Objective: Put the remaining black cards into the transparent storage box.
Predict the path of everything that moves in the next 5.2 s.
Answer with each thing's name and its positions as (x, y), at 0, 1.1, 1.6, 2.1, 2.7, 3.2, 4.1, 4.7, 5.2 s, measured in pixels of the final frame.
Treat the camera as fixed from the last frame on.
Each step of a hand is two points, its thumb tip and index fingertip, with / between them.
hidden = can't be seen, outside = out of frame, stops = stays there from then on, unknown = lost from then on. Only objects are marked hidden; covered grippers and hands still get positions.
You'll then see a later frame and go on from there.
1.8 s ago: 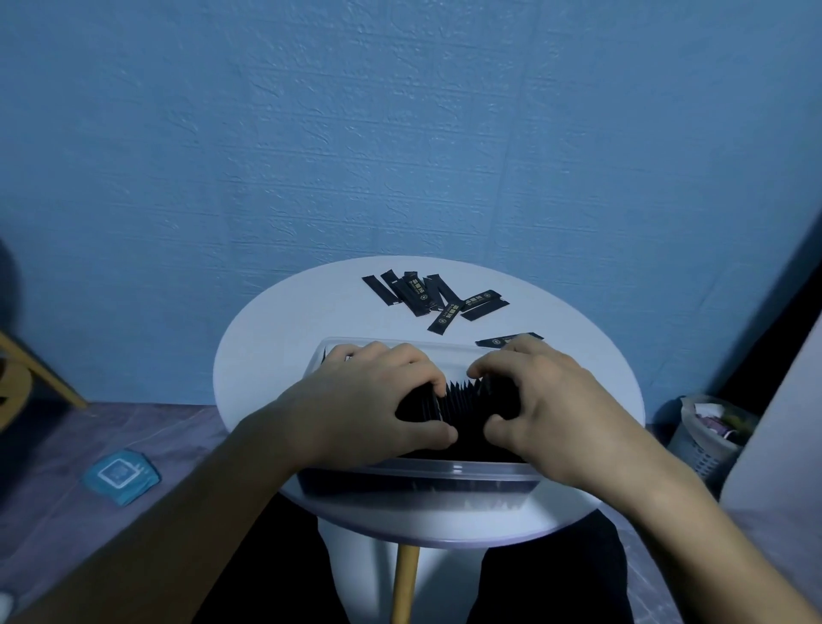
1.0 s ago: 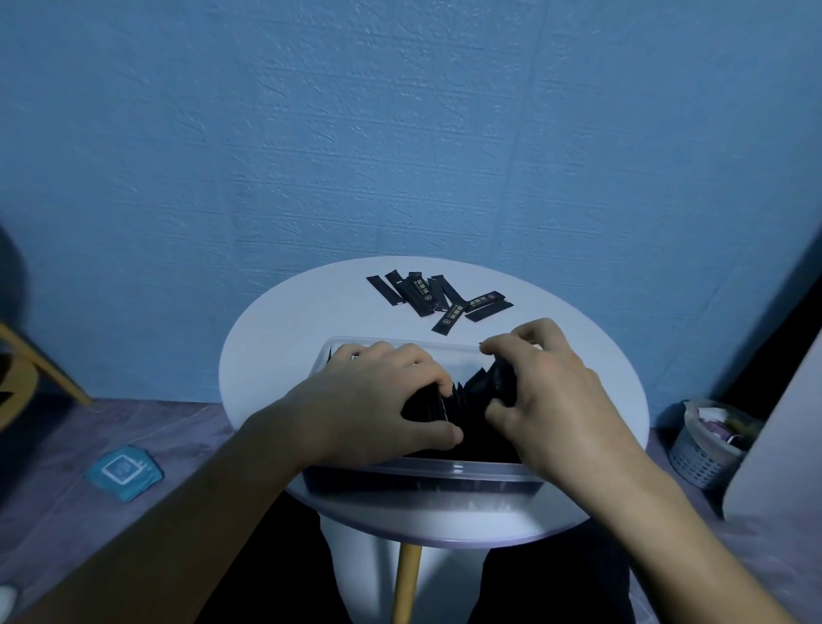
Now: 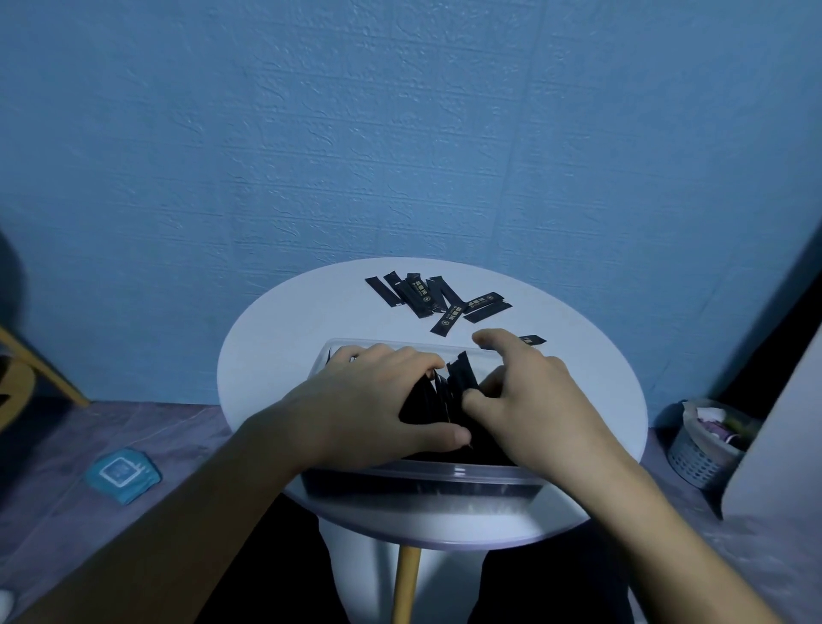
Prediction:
left hand: (469, 429)/(448, 371) (474, 433)/(451, 348) (489, 441)/(467, 384) (487, 444)/(464, 381) (481, 443)/(464, 379) (482, 440)/(456, 367) (484, 446)/(457, 388) (482, 443)/(456, 379) (464, 428)/(452, 359)
right hand: (468, 390)/(467, 332) (458, 398)/(469, 399) (473, 428)/(459, 416) (483, 436)/(475, 422) (467, 405)/(463, 395) (470, 407)/(463, 415) (485, 365)/(482, 368) (493, 375)/(486, 343) (427, 325)/(442, 295)

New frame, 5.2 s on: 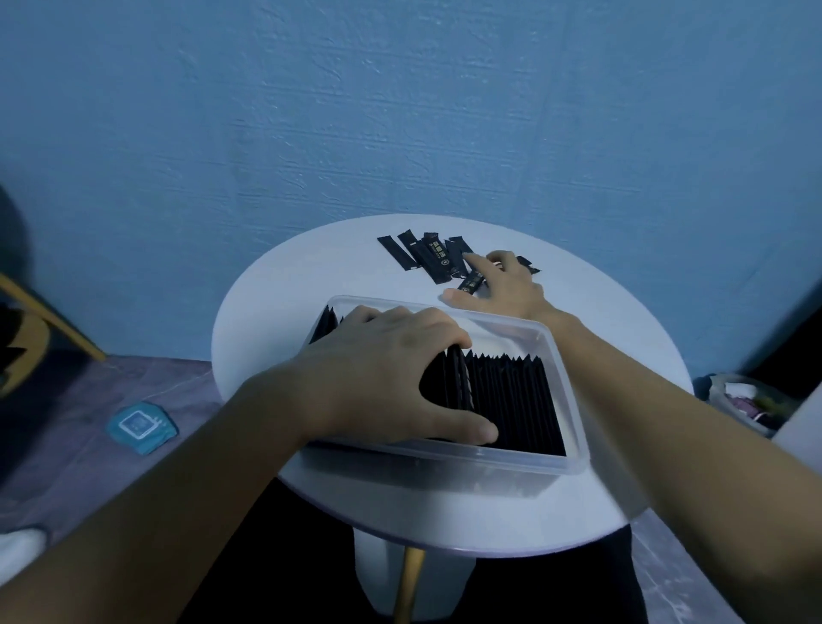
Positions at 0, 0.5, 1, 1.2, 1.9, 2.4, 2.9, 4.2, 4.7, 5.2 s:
bunch of black cards: (479, 273) (450, 263) (483, 295) (494, 300) (477, 299) (480, 286) (563, 239) (539, 368) (514, 379) (531, 394)
left hand: (488, 421)/(476, 337) (481, 434)/(475, 339) (503, 431)/(484, 354) (506, 431)/(482, 354) (502, 428)/(478, 356) (502, 429)/(478, 357) (502, 431)/(474, 356) (500, 430)/(470, 364) (499, 430)/(472, 358) (501, 428)/(469, 368)
right hand: (445, 293)/(463, 259) (427, 292)/(426, 267) (498, 332)/(494, 319) (499, 323)/(508, 305) (474, 322)/(475, 297) (494, 293)/(496, 294) (539, 222)/(532, 250) (488, 349)/(488, 337) (488, 342)/(478, 334) (491, 376)/(491, 354)

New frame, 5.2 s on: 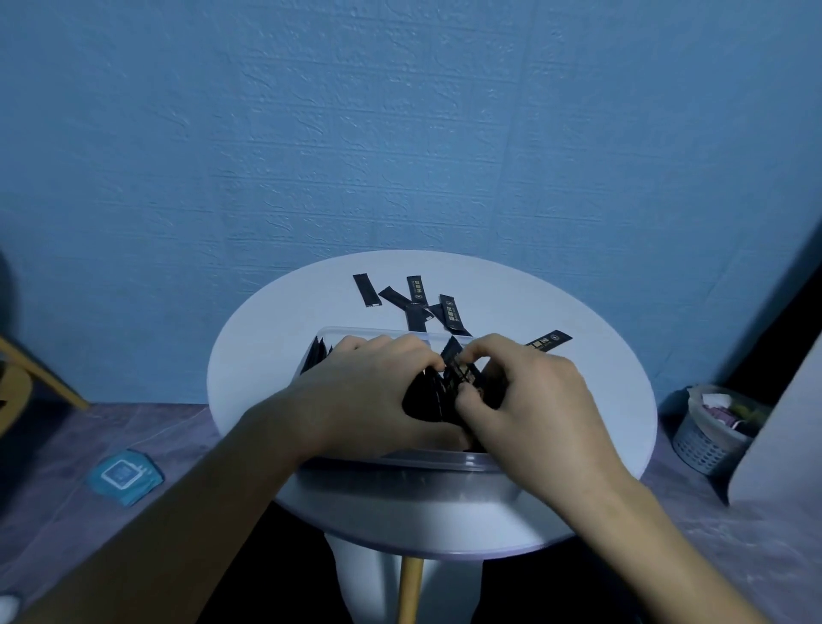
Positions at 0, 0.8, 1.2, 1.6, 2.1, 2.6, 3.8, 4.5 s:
left hand: (475, 433)/(447, 385) (475, 423)/(448, 357) (481, 428)/(473, 374) (478, 433)/(465, 378) (483, 422)/(471, 350) (489, 429)/(471, 383) (491, 419)/(472, 388) (488, 418)/(469, 387)
right hand: (464, 389)/(464, 370) (477, 382)/(460, 403) (492, 373)/(469, 377) (458, 383)/(477, 391) (489, 405)/(470, 402) (481, 396)/(515, 395) (500, 375)/(475, 376) (513, 348)/(514, 343)

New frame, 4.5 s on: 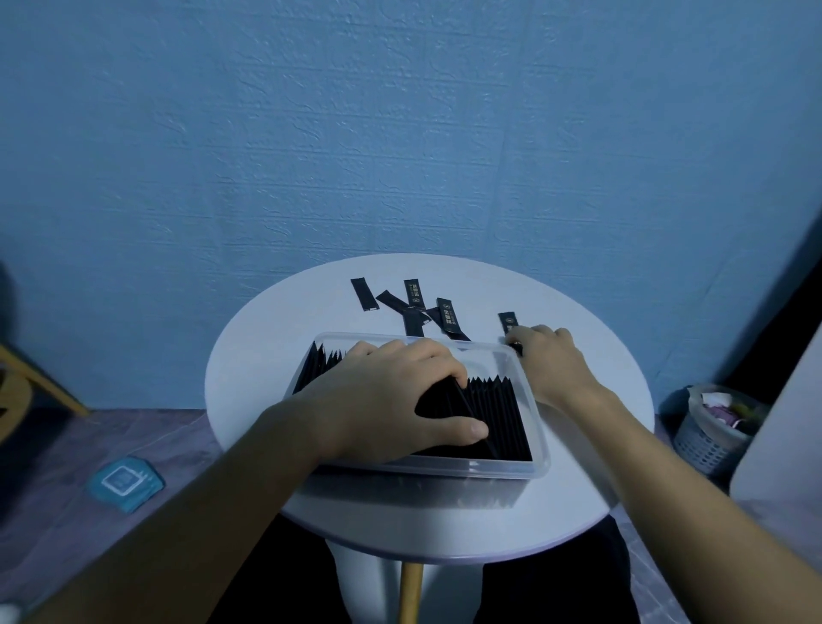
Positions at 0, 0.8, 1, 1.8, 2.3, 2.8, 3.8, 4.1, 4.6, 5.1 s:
bunch of black cards: (444, 319) (414, 322) (451, 330) (472, 333) (518, 339) (506, 342) (502, 368) (510, 370) (526, 371) (505, 380)
left hand: (484, 423)/(465, 392) (487, 423)/(467, 394) (487, 423)/(468, 393) (486, 424)/(466, 394) (486, 423)/(466, 393) (485, 425)/(467, 391) (484, 421)/(472, 337) (492, 427)/(488, 366) (516, 437)/(487, 396) (498, 434)/(477, 386)
right hand: (510, 351)/(511, 346) (419, 342)/(405, 324) (444, 351)/(439, 341) (478, 352)/(476, 344) (497, 343)/(514, 343) (468, 352)/(483, 311) (486, 390)/(501, 394) (480, 402)/(512, 400) (484, 399)/(503, 399) (512, 368)/(514, 345)

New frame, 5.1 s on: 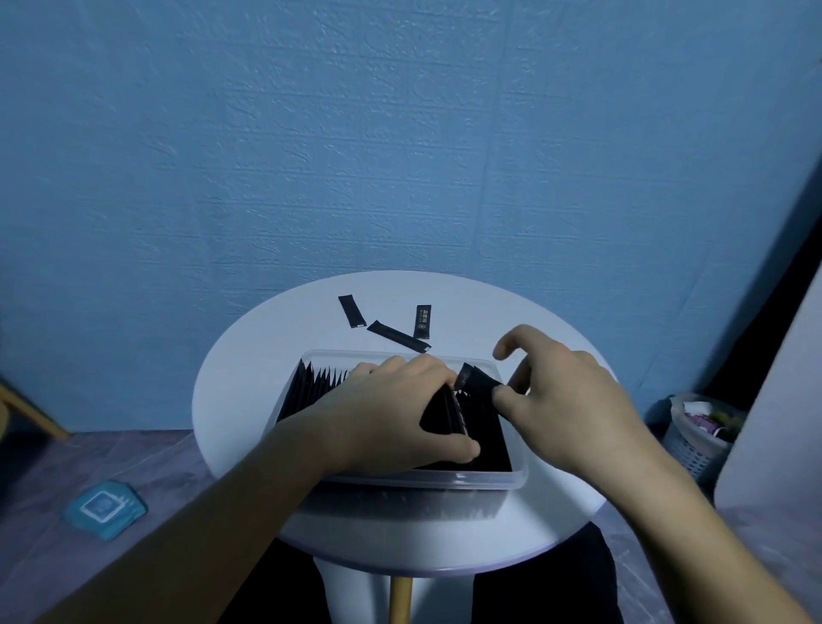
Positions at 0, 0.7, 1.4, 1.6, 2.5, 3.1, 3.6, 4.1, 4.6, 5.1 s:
bunch of black cards: (482, 392) (468, 409) hidden hidden hidden hidden hidden hidden hidden hidden
bunch of black cards: (397, 332) (397, 332) (397, 332) (397, 332) (391, 329) (367, 321) (416, 347) (490, 373) (479, 352) (428, 349)
left hand: (479, 445)/(460, 400) (481, 448)/(460, 390) (498, 451)/(486, 387) (487, 451)/(470, 408) (465, 442)/(455, 390) unknown
right hand: (492, 381)/(493, 360) (475, 397)/(478, 403) (492, 444)/(486, 430) (485, 427)/(485, 422) (398, 347)/(402, 321) (362, 338)/(356, 328) (428, 367)/(431, 364) (485, 394)/(489, 346) (485, 364)/(494, 363) (435, 380)/(438, 357)

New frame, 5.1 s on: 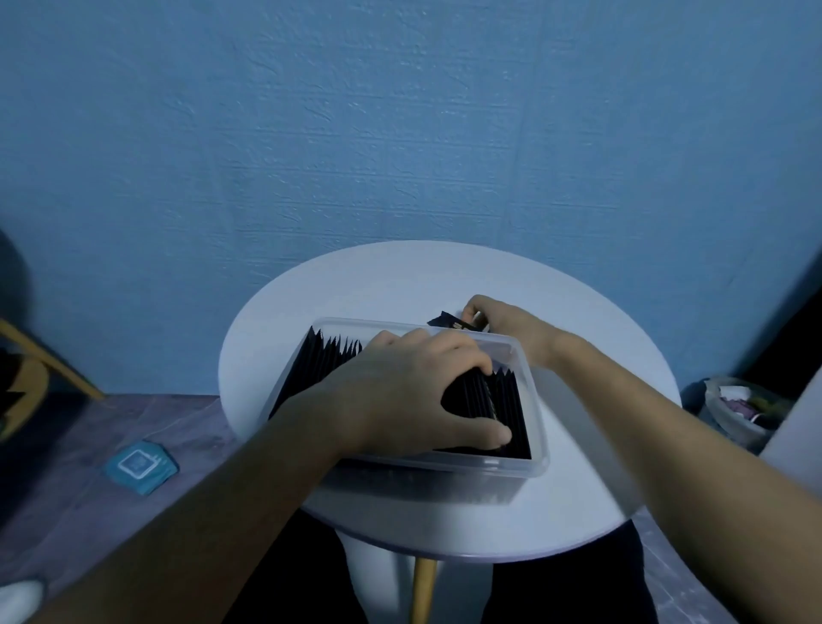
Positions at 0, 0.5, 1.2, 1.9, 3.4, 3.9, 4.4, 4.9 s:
transparent storage box: (406, 409) (406, 409) (406, 409) (406, 409) (422, 412) (458, 385) stops
bunch of black cards: (461, 323) (486, 323) (517, 365) (499, 382) hidden hidden hidden hidden
left hand: (508, 429)/(495, 378) (507, 431)/(494, 381) (507, 433)/(491, 370) (514, 421)/(490, 338) (433, 460)/(431, 360) (473, 418)/(477, 338) (434, 417)/(435, 361) (404, 473)/(420, 402)
right hand: (466, 356)/(470, 332) (486, 347)/(493, 343) (515, 362)/(528, 348) (504, 381)/(515, 406) (509, 388)/(506, 377) (534, 366)/(540, 364) (538, 392)/(545, 372) (544, 459)/(541, 397)

